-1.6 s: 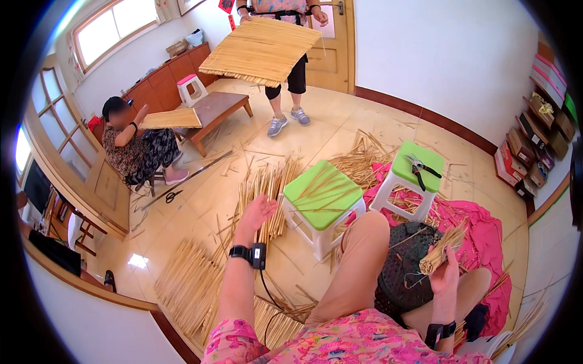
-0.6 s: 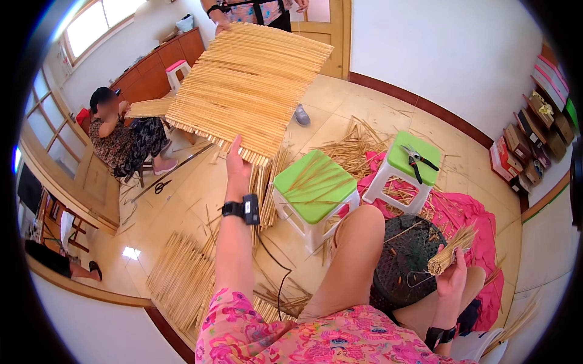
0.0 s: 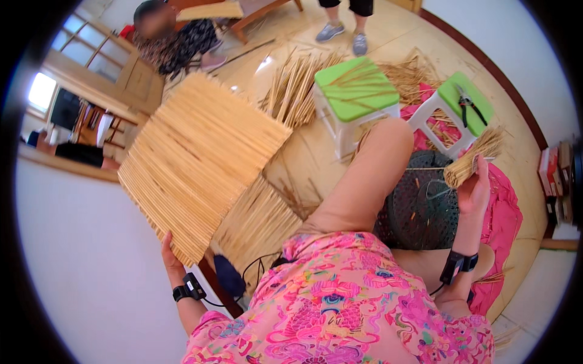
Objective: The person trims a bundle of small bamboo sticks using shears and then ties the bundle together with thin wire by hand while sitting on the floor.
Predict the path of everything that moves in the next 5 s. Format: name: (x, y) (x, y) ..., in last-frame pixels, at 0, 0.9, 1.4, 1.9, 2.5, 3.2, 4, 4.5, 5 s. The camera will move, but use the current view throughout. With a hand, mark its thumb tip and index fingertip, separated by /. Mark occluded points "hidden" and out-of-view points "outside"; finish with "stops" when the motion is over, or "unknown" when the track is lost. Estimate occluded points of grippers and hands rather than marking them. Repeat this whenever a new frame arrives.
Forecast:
small bundle of thin bamboo sticks (brush): (472, 160) (474, 171) (465, 147) (439, 131) (433, 130) (437, 132) (431, 133) (430, 131) (425, 129)
square woven reed mat: (200, 159) (253, 246) (258, 249) (258, 249) (258, 249) (258, 249) (253, 247) (236, 244) (176, 197)
square woven reed mat: (252, 190) (252, 190) (252, 190) (194, 173) (213, 190) (209, 186) (213, 195) stops
left hand: (168, 232)/(176, 224) (228, 300)/(230, 301) (243, 193)/(237, 190) (242, 178)/(237, 175) (252, 174)/(251, 178) (246, 180)/(239, 177) (221, 219)/(228, 228) (172, 232)/(183, 234) (108, 203)/(119, 212)
right hand: (480, 157)/(475, 150) (476, 168)/(474, 164) (470, 146)/(463, 139) (444, 136)/(438, 127) (435, 135)/(436, 127) (439, 140)/(435, 132) (437, 137)/(429, 128) (438, 135)/(429, 127) (430, 132)/(423, 124)

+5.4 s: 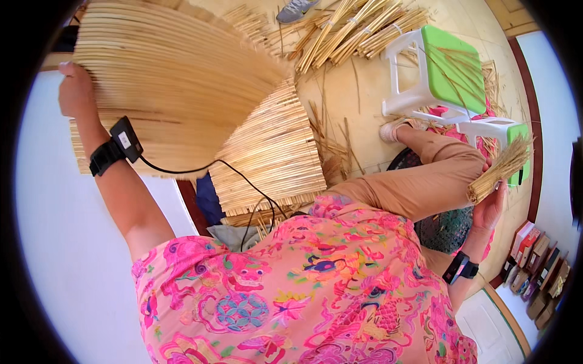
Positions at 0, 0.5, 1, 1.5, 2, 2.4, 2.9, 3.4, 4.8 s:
square woven reed mat: (169, 86) (236, 141) (260, 135) (263, 144) (264, 143) (265, 145) (263, 149) (250, 167) (246, 173)
left hand: (68, 64)/(77, 83) (192, 75)/(190, 86) (223, 75)/(224, 84) (216, 157)/(211, 156) (241, 201)/(241, 205) (244, 129)/(231, 124) (271, 77)/(262, 74) (234, 98)/(231, 111) (226, 110)/(231, 117)

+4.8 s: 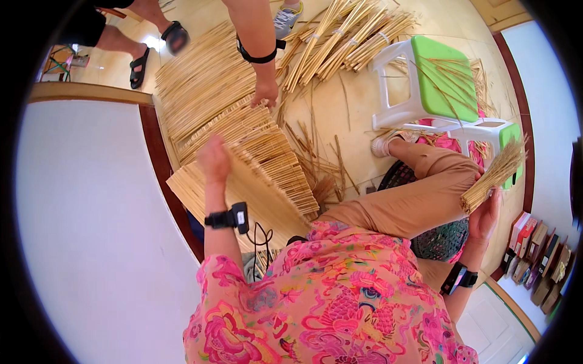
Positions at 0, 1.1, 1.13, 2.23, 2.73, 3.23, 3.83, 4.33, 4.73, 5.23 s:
small bundle of thin bamboo sticks (brush): (493, 177) (483, 160) stops
square woven reed mat: (241, 202) (226, 236) (226, 236) (236, 202) (245, 197) stops
square woven reed mat: (260, 150) (260, 150) (260, 150) (260, 150) (260, 150) (79, 65) (182, 2) outside stops
left hand: (216, 138)/(221, 144) (154, 173)/(175, 184) (154, 172)/(176, 183) (218, 118)/(221, 127) (192, 94)/(214, 76) (82, 39)/(92, 23) (67, 70)/(88, 40) (202, 92)/(201, 88) (254, 170)/(239, 157) (254, 166)/(242, 157)
right hand: (499, 190)/(492, 171) (487, 170)/(481, 154) (487, 171)/(481, 156) (487, 172)/(481, 156) (486, 172)/(481, 159) (489, 170)/(483, 153) (491, 169)/(485, 150) (491, 170)/(485, 151) stops

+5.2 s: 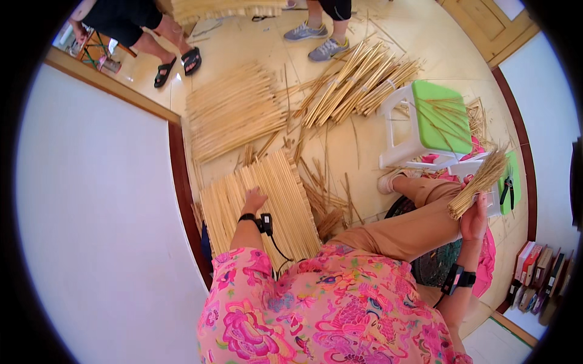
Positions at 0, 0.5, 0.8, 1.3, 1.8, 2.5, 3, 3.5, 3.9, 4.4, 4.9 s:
small bundle of thin bamboo sticks (brush): (477, 184) (478, 183) (478, 184) (478, 183) (478, 182) (498, 199) (505, 238) (504, 240) (502, 212) (497, 215) (514, 241)
thin white binding thread with needle: hidden hidden hidden hidden hidden hidden hidden hidden (487, 256) (491, 262) (498, 268)
left hand: (268, 197)/(257, 187) (267, 182)/(256, 172) (268, 168)/(255, 156) (268, 175)/(258, 170) (271, 181)/(266, 178) (371, 131)/(372, 123) (510, 221)/(505, 214) (512, 242)/(505, 244) (520, 199)/(513, 204) (515, 193)/(510, 200) (510, 192)/(494, 198)
right hand: (483, 193)/(477, 177) (480, 194)/(474, 186) (482, 194)/(476, 179) (482, 193)/(477, 178) (481, 193)/(477, 179) (504, 210)/(499, 191) (482, 258)/(483, 256) (482, 257)/(481, 256) (491, 267)/(490, 268) (491, 263)/(492, 266) (500, 273)/(500, 279)

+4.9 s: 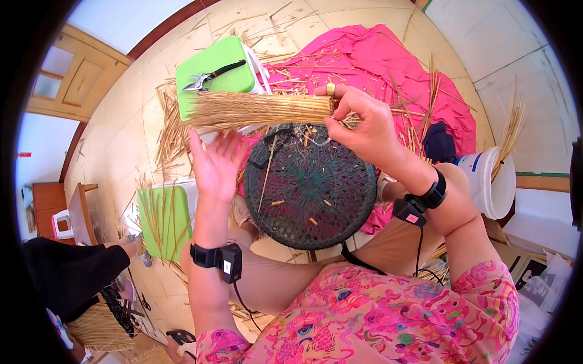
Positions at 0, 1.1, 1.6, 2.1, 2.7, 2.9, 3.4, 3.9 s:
small bundle of thin bamboo sticks (brush): (262, 109) (267, 169) (249, 129) (228, 146) (289, 134) (303, 161) (305, 161) (289, 166)
thin white binding thread with needle: (318, 138) (367, 84) (382, 80) (246, 126) (280, 134) (292, 161) (334, 127) (347, 126)
left hand: (195, 132)/(222, 131) (297, 179)/(282, 127) (268, 130)/(243, 117) (216, 137)/(216, 117) (198, 137)/(241, 123) (228, 136)/(267, 157) (291, 163)/(303, 184) (275, 169)/(275, 185)
right hand: (331, 121)/(342, 122) (434, 34)/(431, 35) (500, 60)/(497, 63) (301, 167)/(308, 160) (323, 156)/(325, 149) (339, 168)/(340, 163) (368, 99)/(367, 98) (453, 40)/(447, 36)

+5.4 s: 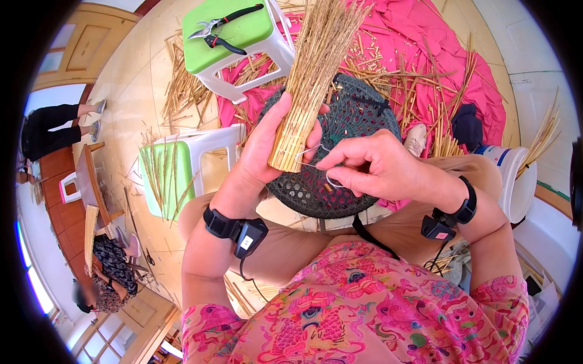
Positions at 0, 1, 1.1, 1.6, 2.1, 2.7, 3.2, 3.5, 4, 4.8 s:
small bundle of thin bamboo sticks (brush): (312, 84) (296, 76) (290, 78) (311, 85) (294, 74) (297, 73) (293, 72) (293, 72) (292, 71) (288, 71)
thin white binding thread with needle: (321, 167) (317, 160) (318, 159) (325, 159) (323, 158) (323, 154) (323, 157) (325, 157) (324, 157) (320, 156)
left hand: (283, 90)/(327, 109) (270, 95)/(319, 99) (279, 99)/(315, 95) (307, 106)/(323, 106) (298, 97)/(310, 97) (299, 99)/(309, 99) (296, 98)/(307, 99) (299, 99)/(306, 104) (298, 98)/(305, 97) (293, 98)/(307, 97)
right hand: (335, 177)/(327, 172) (333, 167)/(323, 162) (334, 164)/(324, 161) (337, 164)/(329, 157) (340, 166)/(333, 163) (338, 158)/(328, 155) (339, 164)/(332, 162) (341, 165)/(334, 162) (341, 165)/(335, 163) (332, 161)/(324, 158)

